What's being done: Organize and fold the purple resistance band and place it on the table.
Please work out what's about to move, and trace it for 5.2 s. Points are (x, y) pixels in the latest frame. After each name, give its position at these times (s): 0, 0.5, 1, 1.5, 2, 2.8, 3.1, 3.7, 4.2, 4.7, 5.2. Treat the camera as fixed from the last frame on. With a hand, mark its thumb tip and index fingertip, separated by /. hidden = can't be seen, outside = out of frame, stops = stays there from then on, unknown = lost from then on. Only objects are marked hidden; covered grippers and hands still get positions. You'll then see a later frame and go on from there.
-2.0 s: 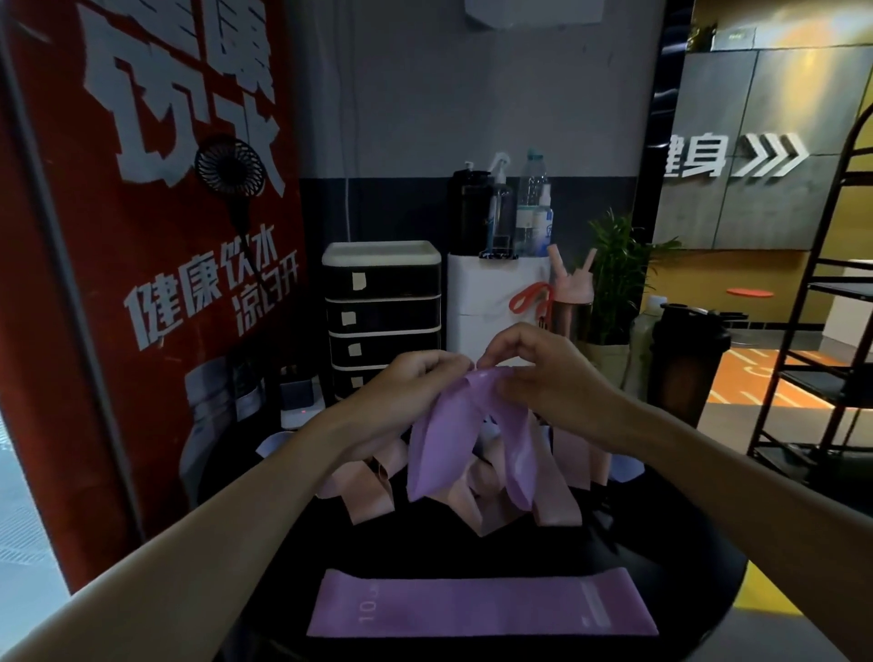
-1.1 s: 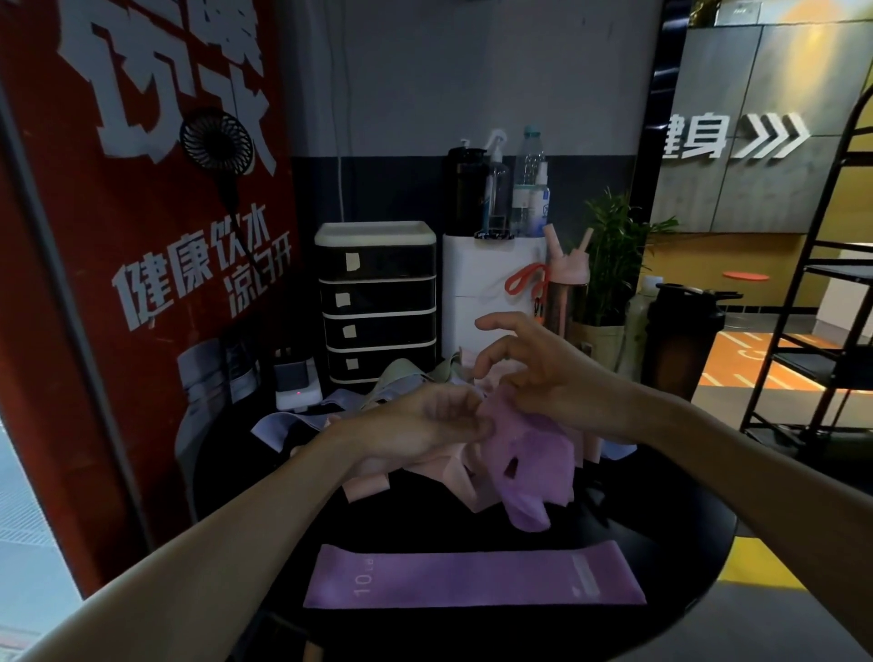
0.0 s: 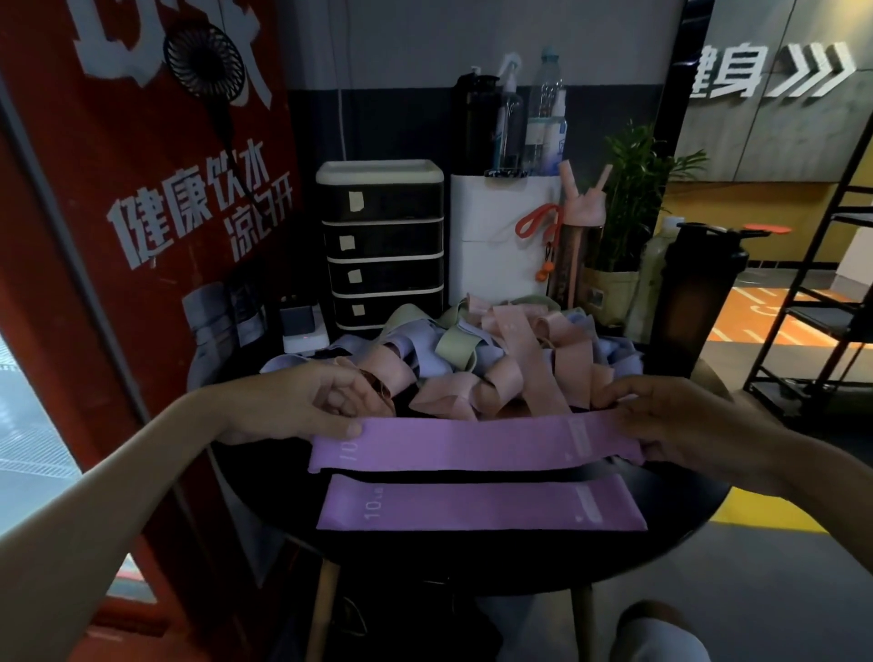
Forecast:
purple resistance band: (475, 444) (482, 479) (485, 500) (481, 505) (486, 508) (480, 486) stops
left hand: (362, 431)/(380, 416) (355, 449)/(365, 421) (348, 469)/(354, 444) (351, 477)/(358, 461) (406, 532)/(418, 504) (424, 376)/(420, 340) (414, 371)/(400, 343) (406, 366)/(380, 324) (398, 333)/(392, 307) (469, 368)/(453, 371) (443, 362)/(434, 319)
right hand: (611, 426)/(589, 419) (627, 461)/(606, 447) (631, 470)/(615, 463) (616, 473)/(606, 473) (592, 527)/(569, 498) (457, 343)/(450, 310) (450, 359)/(447, 341) (489, 329)/(496, 309) (508, 337)/(501, 339) (564, 330)/(563, 326) (542, 328)/(534, 299)

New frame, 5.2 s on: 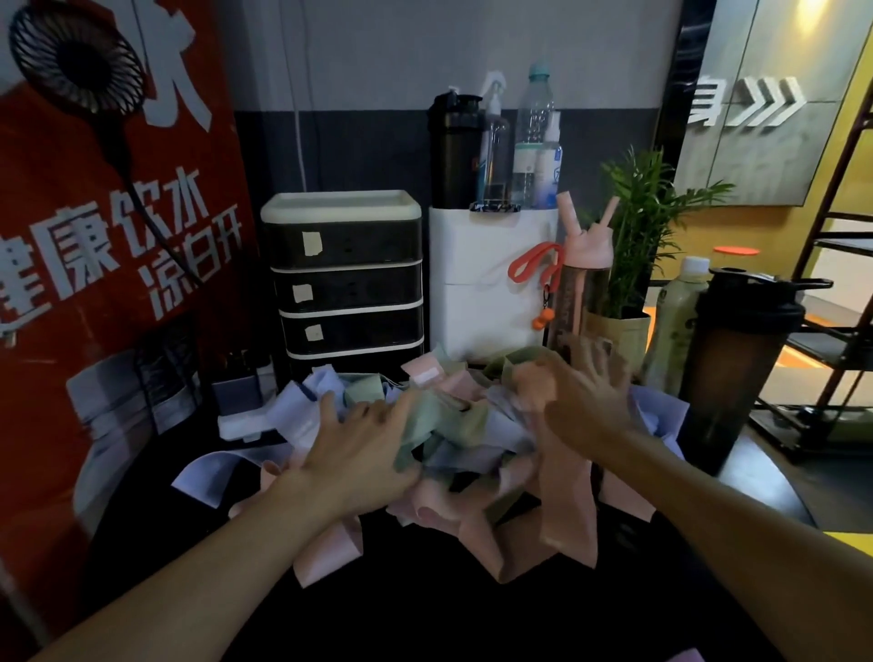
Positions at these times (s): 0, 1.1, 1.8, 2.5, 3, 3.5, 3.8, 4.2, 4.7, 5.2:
purple resistance band: hidden hidden (479, 317) (447, 375) (429, 370) (466, 442) (419, 452) (418, 487) (431, 463) outside
purple resistance band: hidden hidden (502, 326) (512, 571) outside stops
pile of pink, blue and green bands: (464, 450) (463, 465) (445, 498) stops
left hand: (426, 455)/(413, 394) (463, 443)/(459, 393) (455, 355)/(451, 353) (447, 235)/(453, 233) (418, 236)/(423, 233) (438, 194)/(455, 227) (395, 211)/(405, 222) (419, 232)/(420, 222) (315, 218)/(323, 218) (233, 416)/(239, 417)
right hand: (550, 398)/(536, 360) (479, 376)/(477, 378) (532, 279)/(498, 262) (536, 235)/(507, 216) (539, 271)/(526, 251) (441, 250)/(429, 236) (465, 259)/(463, 221) (432, 256)/(436, 268) (444, 485)/(432, 396) (714, 660)/(616, 522)

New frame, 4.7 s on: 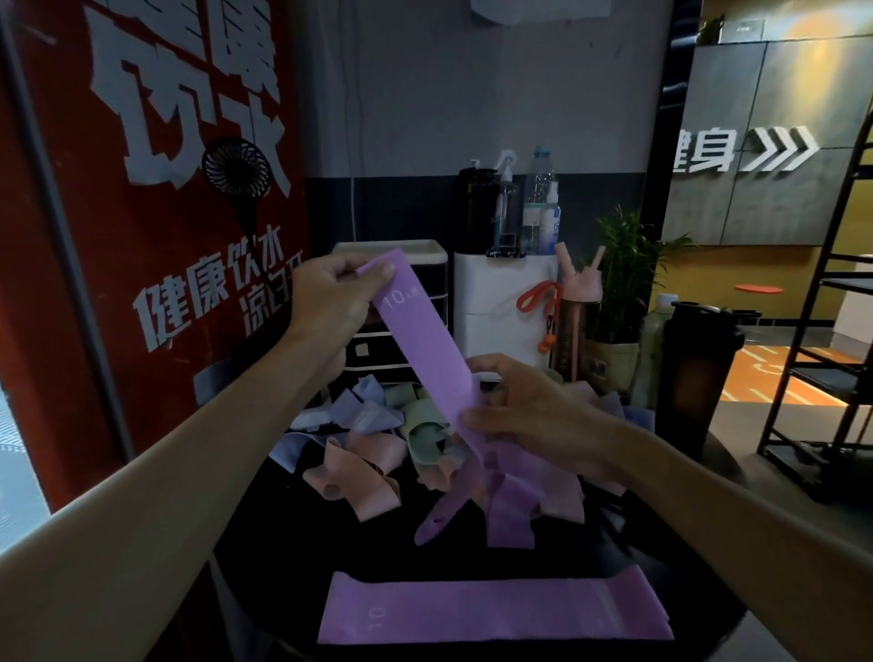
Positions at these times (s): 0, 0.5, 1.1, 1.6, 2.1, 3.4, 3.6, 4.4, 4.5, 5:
purple resistance band: (454, 389) (474, 470) (497, 584) (499, 614) stops
purple resistance band: (511, 494) (511, 494) (511, 494) (511, 494) (511, 494) (505, 501) (506, 481) (497, 417) (478, 438) (483, 408)
left hand: (387, 268)/(392, 268) (334, 385)/(336, 386) (342, 554)/(361, 542) (340, 579)/(352, 564) (343, 580)/(355, 576) (475, 545)/(481, 549) (480, 463)/(487, 457) (473, 305)/(473, 299) (461, 300)/(468, 291) (458, 278)/(465, 285)
right hand: (461, 422)/(455, 378) (608, 509)/(573, 462) (632, 546)/(637, 522) (629, 560)/(631, 539) (625, 573)/(624, 556) (513, 507)/(522, 523) (515, 431)/(514, 443) (492, 300)/(491, 308) (494, 304)/(503, 302) (492, 305)/(495, 310)

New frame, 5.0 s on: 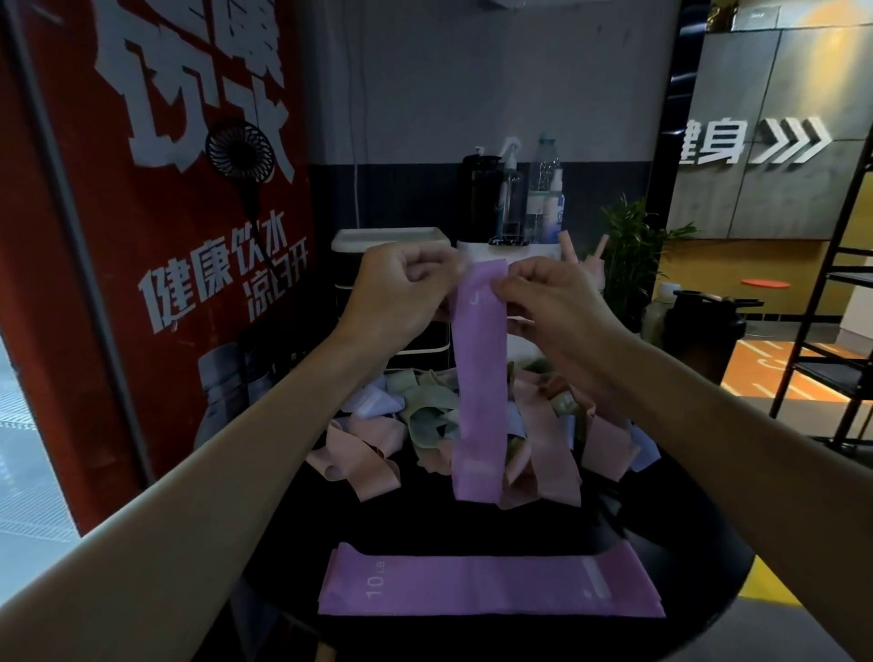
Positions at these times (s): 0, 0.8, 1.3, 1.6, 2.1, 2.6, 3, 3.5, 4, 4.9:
purple resistance band: (480, 382) (480, 400) (479, 401) (480, 395) (476, 385) (466, 429) (483, 536) (489, 574) (491, 576) (506, 584)
left hand: (459, 261)/(466, 267) (473, 264)/(474, 246) (476, 249)/(481, 249) (483, 255)/(483, 257) (427, 245)/(429, 241) (320, 337)/(320, 335) (328, 489)/(337, 486) (334, 549)/(346, 539) (331, 558)/(340, 555) (448, 569)/(466, 580)
right hand: (492, 288)/(495, 292) (492, 283)/(484, 287) (495, 274)/(488, 289) (486, 286)/(479, 291) (470, 394)/(466, 371) (586, 491)/(565, 453) (613, 518)/(618, 497) (618, 550)/(621, 533) (618, 551)/(622, 538) (580, 577)/(582, 577)

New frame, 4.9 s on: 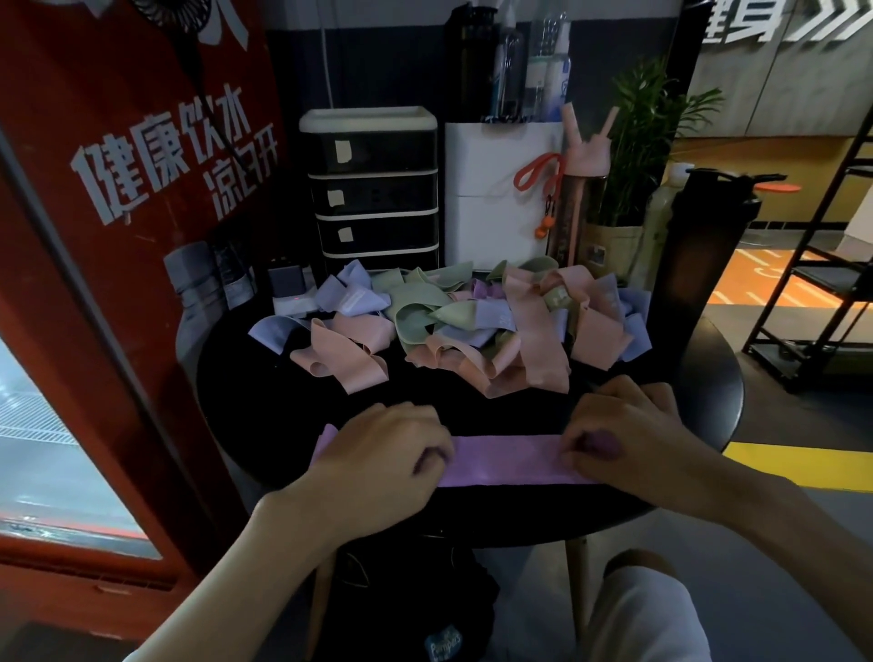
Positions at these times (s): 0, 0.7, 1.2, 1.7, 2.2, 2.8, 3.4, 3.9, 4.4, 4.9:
purple resistance band: (484, 289) (479, 288) (482, 288) (486, 270) (488, 198) (498, 243) (474, 237) (442, 268) (463, 391) (474, 455)
pile of pink, blue and green bands: (461, 326) (458, 304) (455, 302) (452, 302) (458, 321) stops
left hand: (434, 446)/(452, 457) (485, 355)/(474, 320) (488, 355)/(476, 321) (492, 346)/(472, 322) (469, 203)/(462, 194) (447, 116)/(450, 116) (408, 62)/(409, 64) (325, 114)/(325, 120) (312, 339)/(305, 356) (331, 424)/(329, 428)
right hand: (563, 452)/(565, 452) (488, 287)/(483, 291) (483, 295)/(476, 293) (495, 253)/(490, 259) (508, 160)/(504, 162) (477, 166)/(490, 158) (490, 265)/(472, 258) (533, 353)/(535, 363) (614, 385)/(608, 365) (615, 421)/(615, 399)

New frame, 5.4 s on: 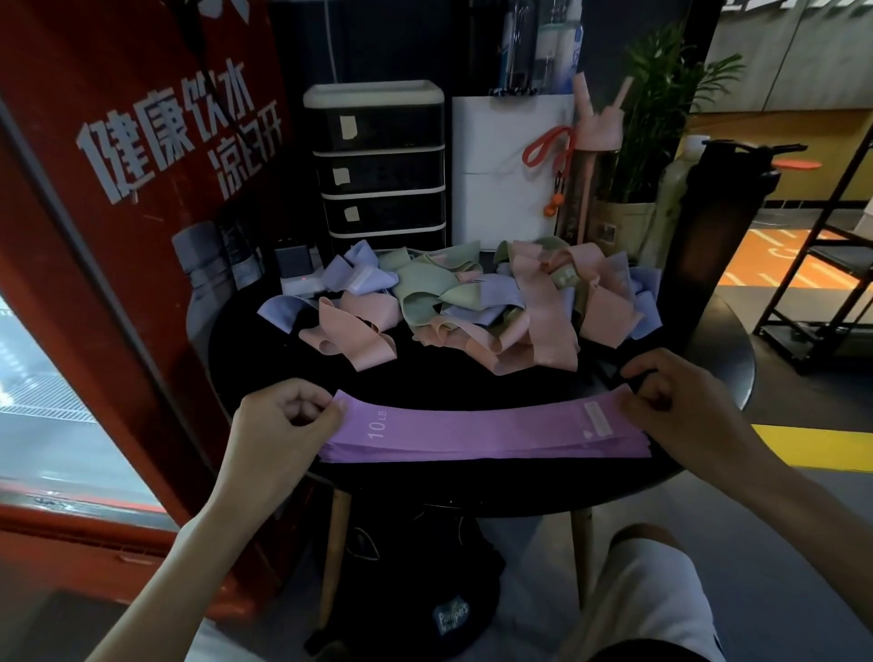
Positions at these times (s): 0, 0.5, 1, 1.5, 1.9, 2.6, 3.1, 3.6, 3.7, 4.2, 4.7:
left hand: (343, 401)/(341, 403) (430, 456)/(435, 401) (439, 460)/(457, 418) (473, 325)/(474, 302) (424, 300)/(428, 283) (398, 282)/(390, 266) (416, 273)/(413, 238) (441, 266)/(448, 276) (454, 254)/(463, 246) (473, 271)/(481, 285) (488, 279)/(486, 293)
right hand: (621, 397)/(622, 380) (578, 438)/(561, 403) (552, 455)/(540, 429) (535, 348)/(528, 335) (476, 286)/(473, 255) (486, 253)/(476, 243) (439, 277)/(439, 290) (505, 264)/(504, 265) (487, 262)/(485, 270) (525, 263)/(527, 278) (495, 264)/(491, 261)

